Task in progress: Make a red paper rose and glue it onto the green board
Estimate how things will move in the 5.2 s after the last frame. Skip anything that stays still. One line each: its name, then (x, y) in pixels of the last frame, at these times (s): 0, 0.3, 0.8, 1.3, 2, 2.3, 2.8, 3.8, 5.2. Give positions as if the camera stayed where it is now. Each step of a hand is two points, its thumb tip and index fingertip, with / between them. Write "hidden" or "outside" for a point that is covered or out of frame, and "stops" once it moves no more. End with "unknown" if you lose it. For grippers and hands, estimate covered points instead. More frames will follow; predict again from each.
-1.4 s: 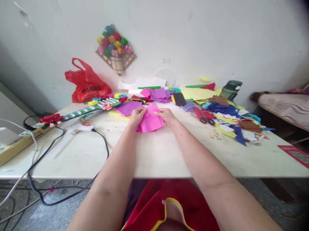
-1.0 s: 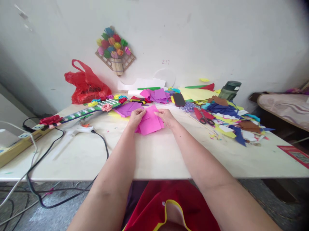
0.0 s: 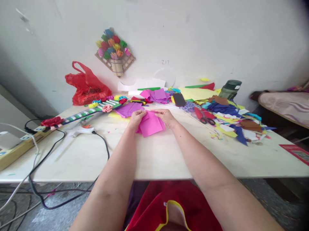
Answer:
right hand: (154, 114)/(150, 111) (155, 116)/(150, 113) (156, 113)/(150, 116) (153, 114)/(151, 116) (154, 115)/(157, 118) (153, 115)/(157, 118) (153, 115)/(156, 118) (153, 117)/(156, 119) (150, 122)/(153, 121)

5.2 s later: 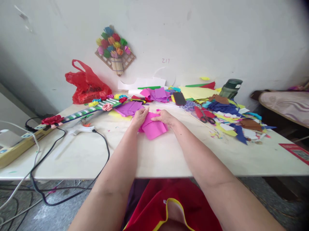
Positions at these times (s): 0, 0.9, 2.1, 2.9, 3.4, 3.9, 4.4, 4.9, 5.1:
magenta paper square: (153, 125) (153, 124) (152, 116) (152, 115) (154, 115) stops
left hand: (149, 107)/(146, 115) (154, 112)/(151, 114) (146, 106)/(143, 110) (146, 107)/(143, 108) (151, 110)/(146, 107) (151, 112)/(152, 109) (151, 119)/(150, 113) stops
right hand: (150, 121)/(153, 119) (152, 113)/(158, 116) (150, 112)/(151, 110) (148, 114)/(152, 110) (151, 117)/(153, 112) (153, 117)/(153, 111) (155, 117)/(155, 112) (153, 114)/(154, 111) (155, 112)/(155, 111)

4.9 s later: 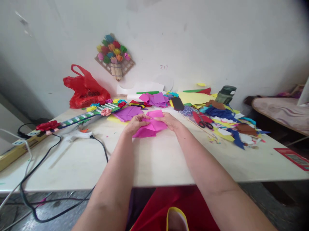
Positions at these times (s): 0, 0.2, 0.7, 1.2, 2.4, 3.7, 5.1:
magenta paper square: (155, 121) (156, 121) (155, 121) (154, 121) (154, 124) (152, 125) (153, 127)
right hand: (153, 119)/(153, 116) (155, 117)/(155, 116) (156, 115)/(155, 116) (155, 116)/(153, 113) (157, 120)/(151, 117) (153, 120)/(149, 120) (151, 120)/(156, 124)

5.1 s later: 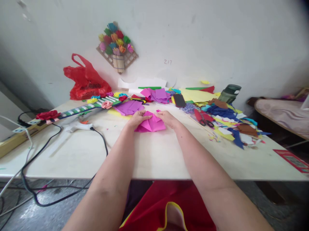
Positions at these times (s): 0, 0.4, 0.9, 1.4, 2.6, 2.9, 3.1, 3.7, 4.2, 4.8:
magenta paper square: (154, 123) (154, 123) (154, 126) (155, 128) (155, 128) (155, 128) (155, 128) (155, 128) (153, 119) (145, 109)
left hand: (153, 117)/(151, 116) (153, 115)/(151, 117) (154, 116)/(151, 119) (157, 118)/(152, 121) (157, 118)/(152, 121) (157, 119)/(153, 122) (157, 118)/(152, 122) (157, 118)/(152, 122) (150, 110)/(148, 114) (139, 104)/(136, 109)
right hand: (152, 115)/(157, 119) (153, 116)/(158, 119) (153, 113)/(156, 117) (152, 114)/(154, 116) (152, 113)/(154, 115) (152, 113)/(155, 116) (152, 113)/(155, 116) (152, 113)/(156, 116) (154, 108)/(157, 113) (148, 115)/(150, 114)

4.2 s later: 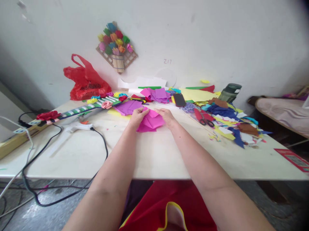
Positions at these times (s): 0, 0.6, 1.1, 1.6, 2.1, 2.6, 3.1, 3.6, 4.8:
magenta paper square: (153, 119) (145, 109) (150, 109) (151, 113) (152, 112) (152, 113) (151, 115) (151, 116) (151, 118)
left hand: (150, 110)/(147, 113) (139, 104)/(136, 109) (144, 107)/(139, 108) (148, 107)/(144, 111) (151, 110)/(147, 110) (150, 111)/(147, 112) (147, 112)/(145, 112) (148, 111)/(146, 110) (144, 111)/(147, 110)
right hand: (154, 108)/(157, 113) (148, 115)/(150, 114) (151, 114)/(151, 114) (154, 115)/(156, 116) (153, 112)/(158, 115) (154, 111)/(158, 113) (155, 112)/(156, 113) (156, 112)/(153, 109) (158, 110)/(155, 113)

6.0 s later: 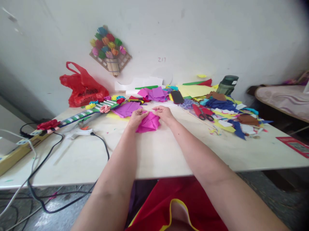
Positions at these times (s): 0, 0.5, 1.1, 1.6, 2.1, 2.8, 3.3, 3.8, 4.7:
left hand: (150, 113)/(147, 113) (147, 109)/(143, 115) (145, 108)/(143, 114) (143, 111)/(147, 108) (145, 113)/(148, 110) (147, 112)/(148, 109) (145, 111)/(146, 112) (148, 109)/(144, 116) (143, 108)/(147, 110)
right hand: (152, 113)/(152, 110) (153, 106)/(154, 112) (151, 110)/(155, 114) stops

